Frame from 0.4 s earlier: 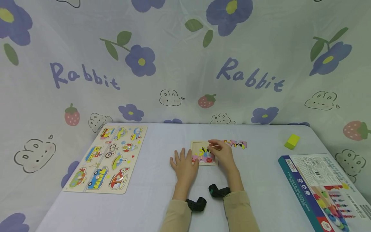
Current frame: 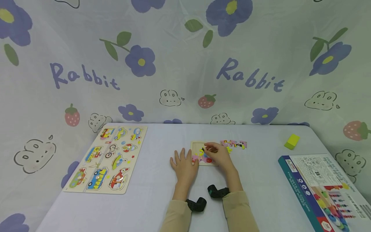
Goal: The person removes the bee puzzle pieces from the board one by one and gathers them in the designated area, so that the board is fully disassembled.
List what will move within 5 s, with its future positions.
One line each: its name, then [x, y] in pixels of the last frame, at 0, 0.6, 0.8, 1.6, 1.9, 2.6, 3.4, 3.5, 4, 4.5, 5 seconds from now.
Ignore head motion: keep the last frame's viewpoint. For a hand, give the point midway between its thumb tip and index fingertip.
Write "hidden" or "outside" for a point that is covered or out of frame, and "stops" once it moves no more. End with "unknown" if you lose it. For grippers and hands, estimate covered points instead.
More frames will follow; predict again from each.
yellow and black striped puzzle piece: [202, 152] [203, 152] [203, 152] [204, 151] [205, 150] [205, 146] [218, 139] [220, 140] [231, 139] [234, 148] [234, 148]
right hand: [202, 149] [198, 152] [198, 152] [197, 152] [199, 150] [203, 144] [216, 141] [218, 141] [232, 141] [237, 147] [235, 148]

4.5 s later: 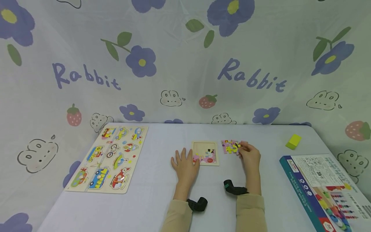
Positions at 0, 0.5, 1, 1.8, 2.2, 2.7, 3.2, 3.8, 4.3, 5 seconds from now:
white, black and pink puzzle piece: [211, 152] [211, 152] [211, 152] [211, 152] [211, 152] [211, 152] [210, 152] [210, 151] [211, 152] [218, 146]
right hand: [238, 147] [236, 148] [236, 145] [222, 142] [218, 144] [212, 147] [208, 152] [207, 152] [209, 150] [219, 142]

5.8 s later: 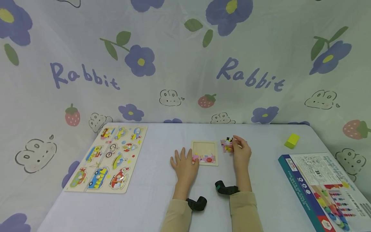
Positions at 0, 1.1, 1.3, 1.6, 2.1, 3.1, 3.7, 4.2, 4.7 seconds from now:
white, black and pink puzzle piece: [229, 140] [241, 147] [241, 147] [240, 147] [240, 147] hidden [242, 147] stops
right hand: [231, 138] [246, 146] [245, 147] [245, 148] [246, 147] [226, 140] [211, 143] [199, 152] [194, 158]

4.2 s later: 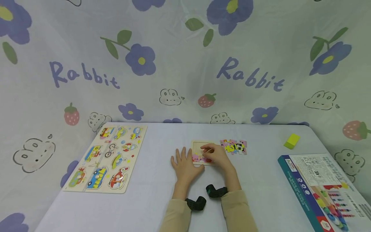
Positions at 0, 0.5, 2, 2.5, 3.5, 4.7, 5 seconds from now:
pink corner puzzle piece: [196, 159] [196, 158] [206, 151] [217, 153] [227, 156] hidden hidden
right hand: [199, 152] [194, 158] [204, 150] [216, 151] [226, 154] [216, 151] [212, 152]

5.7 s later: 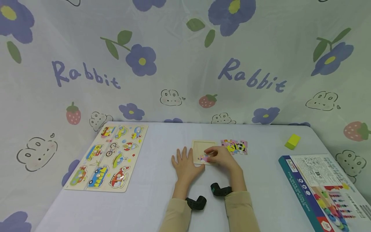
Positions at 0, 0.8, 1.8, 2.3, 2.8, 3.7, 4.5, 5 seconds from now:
pink patterned edge puzzle piece: [203, 158] [205, 156] [227, 147] [234, 148] [239, 155] [237, 156] hidden hidden
right hand: [203, 157] [201, 157] [224, 146] [233, 146] [241, 152] [239, 155] [224, 149] [211, 156]

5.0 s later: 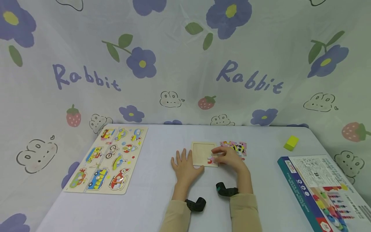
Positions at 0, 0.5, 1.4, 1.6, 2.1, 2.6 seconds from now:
corner puzzle piece with red flower: [210, 160] [210, 160] [210, 160] [213, 158] [238, 153] [248, 159]
right hand: [210, 157] [208, 159] [208, 158] [211, 156] [235, 149] [248, 156]

